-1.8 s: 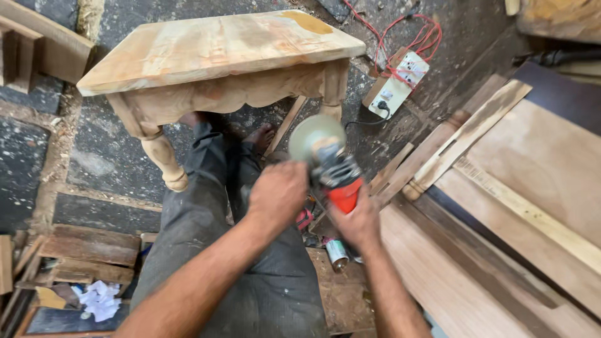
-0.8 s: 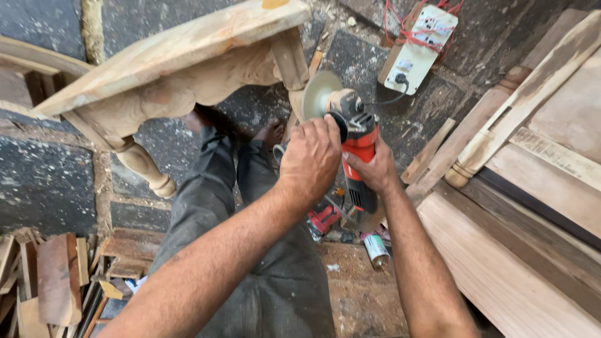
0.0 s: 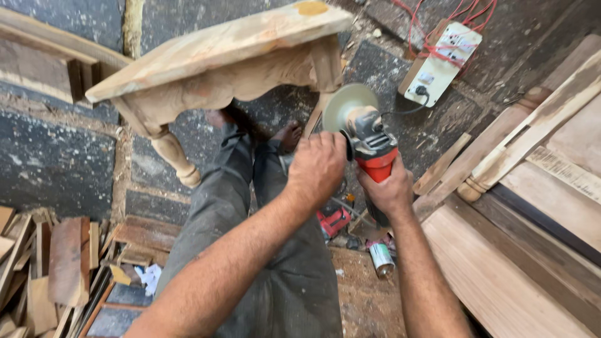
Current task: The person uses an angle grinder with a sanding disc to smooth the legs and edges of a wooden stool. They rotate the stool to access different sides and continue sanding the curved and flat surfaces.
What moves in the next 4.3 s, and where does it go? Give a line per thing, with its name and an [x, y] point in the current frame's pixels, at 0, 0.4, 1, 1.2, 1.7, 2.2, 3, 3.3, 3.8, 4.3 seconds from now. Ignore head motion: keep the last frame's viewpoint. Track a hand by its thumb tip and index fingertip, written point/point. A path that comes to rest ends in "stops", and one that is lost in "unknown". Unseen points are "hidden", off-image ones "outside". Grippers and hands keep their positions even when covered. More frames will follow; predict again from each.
red angle grinder with sanding disc: [370, 144] [347, 111] [284, 117] [205, 141] [227, 136] [426, 163] [409, 229] [382, 217] [146, 179] [102, 158]
wooden stool with turned legs: [224, 70] [224, 70] [224, 70] [224, 70] [224, 70] [224, 70] [221, 60] [206, 72] [157, 98] [157, 98]
left hand: [334, 153]/[331, 135] [306, 117]/[304, 106] [247, 131]/[244, 119] [178, 158]/[168, 141] [198, 153]/[186, 135] [318, 128]/[306, 106] [163, 129]/[163, 110] [154, 150]/[149, 139] [108, 223]/[91, 201] [93, 184]/[81, 172]
right hand: [358, 168]/[380, 149] [335, 140]/[362, 124] [283, 145]/[312, 119] [212, 166]/[223, 132] [233, 161]/[245, 123] [405, 171]/[426, 161] [393, 233]/[409, 227] [365, 223]/[377, 218] [172, 205]/[183, 170] [116, 192]/[124, 149]

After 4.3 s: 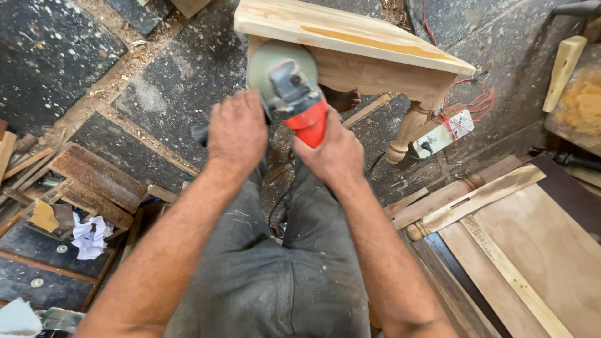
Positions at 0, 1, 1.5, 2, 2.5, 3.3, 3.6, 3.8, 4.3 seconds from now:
red angle grinder with sanding disc: [296, 99] [315, 118] [308, 136] [301, 105] [284, 105] [296, 133] [262, 118] [328, 127] [347, 134]
left hand: [257, 117]/[249, 98] [274, 132]/[271, 113] [267, 138]/[265, 135] [258, 124]/[257, 123] [246, 124]/[244, 118] [260, 144]/[257, 136] [229, 137]/[223, 123] [287, 139]/[285, 132] [306, 140]/[307, 136]
right hand: [296, 137]/[328, 103] [312, 150]/[344, 118] [304, 156]/[325, 118] [301, 142]/[322, 104] [290, 143]/[310, 107] [293, 159]/[318, 124] [271, 153]/[293, 111] [328, 159]/[355, 125] [335, 164]/[371, 137]

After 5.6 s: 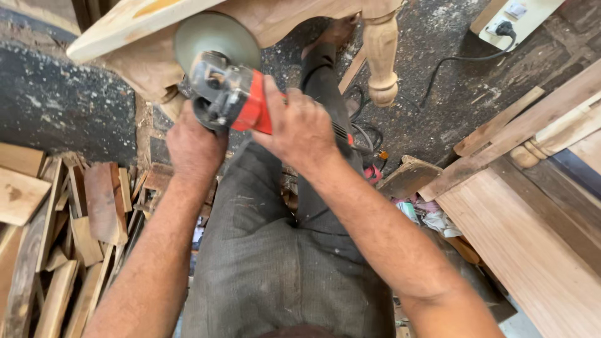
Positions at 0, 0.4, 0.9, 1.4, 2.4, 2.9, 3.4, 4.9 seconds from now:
red angle grinder with sanding disc: [235, 96] [403, 62] [424, 31] [392, 62] [332, 61] [157, 118] [183, 117] [201, 109]
left hand: [221, 111]/[203, 105] [346, 69]/[342, 62] [361, 46]/[358, 36] [338, 74]/[337, 69] [288, 79]/[285, 73] [160, 143]/[145, 132] [178, 142]/[172, 131] [186, 129]/[185, 124]
right hand: [255, 133]/[275, 76] [384, 91]/[430, 57] [400, 78]/[445, 49] [378, 98]/[419, 60] [328, 103]/[364, 64] [182, 150]/[160, 102] [198, 150]/[180, 106] [202, 146]/[200, 98]

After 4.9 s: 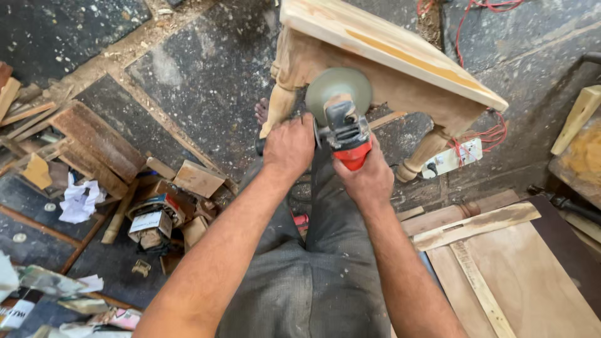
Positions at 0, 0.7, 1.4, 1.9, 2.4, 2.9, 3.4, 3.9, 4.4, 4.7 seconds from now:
red angle grinder with sanding disc: [347, 130] [301, 86] [306, 122] [316, 108] [349, 135] [330, 139] [322, 123] [442, 166] [353, 132] [433, 158]
left hand: [302, 130]/[301, 125] [263, 108]/[256, 98] [265, 132]/[258, 111] [275, 124]/[272, 116] [307, 138]/[306, 134] [288, 141]/[287, 134] [280, 134]/[279, 127] [410, 152]/[410, 151] [326, 138]/[325, 129] [403, 150]/[403, 144]
right hand: [330, 156]/[365, 126] [302, 135]/[334, 98] [303, 151]/[330, 107] [315, 147]/[344, 109] [340, 162]/[378, 133] [319, 163]/[353, 129] [317, 160]/[351, 131] [422, 182]/[447, 182] [348, 164]/[385, 141] [416, 179]/[449, 168]

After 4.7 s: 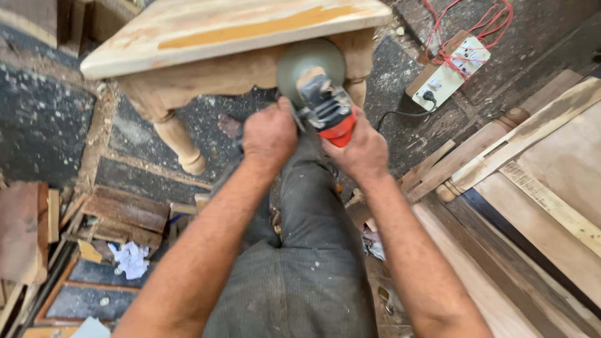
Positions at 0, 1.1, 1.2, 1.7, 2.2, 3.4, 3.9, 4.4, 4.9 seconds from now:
red angle grinder with sanding disc: [326, 103] [195, 120] [247, 113] [377, 115] [379, 119] [385, 143] [397, 113] [363, 83] [79, 109]
left hand: [286, 116]/[282, 110] [193, 143]/[178, 138] [234, 134]/[223, 129] [352, 124]/[344, 114] [342, 125]/[341, 119] [367, 155]/[364, 131] [373, 128]/[369, 120] [319, 81]/[317, 68] [71, 141]/[43, 123]
right hand: [321, 137]/[352, 104] [225, 154]/[235, 104] [266, 150]/[287, 100] [377, 140]/[403, 107] [373, 147]/[400, 118] [372, 162]/[384, 141] [380, 143]/[392, 127] [339, 111]/[373, 94] [104, 156]/[121, 100]

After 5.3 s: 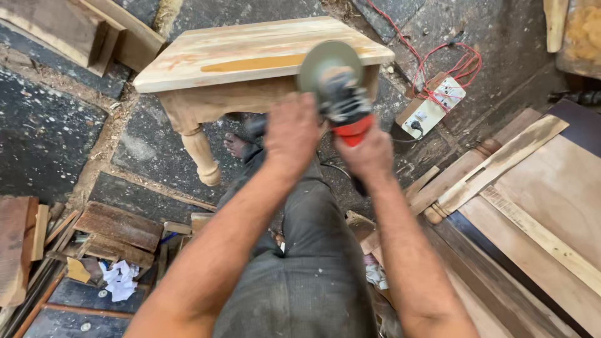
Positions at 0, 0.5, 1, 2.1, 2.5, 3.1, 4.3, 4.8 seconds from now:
red angle grinder with sanding disc: [345, 105] [359, 125] [119, 148] [435, 183] [421, 225] [425, 252] [431, 221] [361, 168]
wooden stool with turned legs: [258, 75] [258, 75] [258, 75] [258, 75] [264, 93] [263, 70] [188, 169] [222, 158]
left hand: [321, 123]/[305, 95] [327, 122]/[325, 117] [112, 174]/[86, 164] [317, 172]/[317, 156] [236, 163]/[200, 150] [231, 106]/[204, 90] [251, 208]/[248, 204] [270, 191]/[270, 191]
right hand: [338, 136]/[364, 120] [341, 145]/[380, 122] [139, 183]/[150, 137] [423, 194]/[430, 188] [408, 231]/[419, 224] [417, 260]/[422, 254] [413, 233]/[429, 219] [358, 189]/[373, 163]

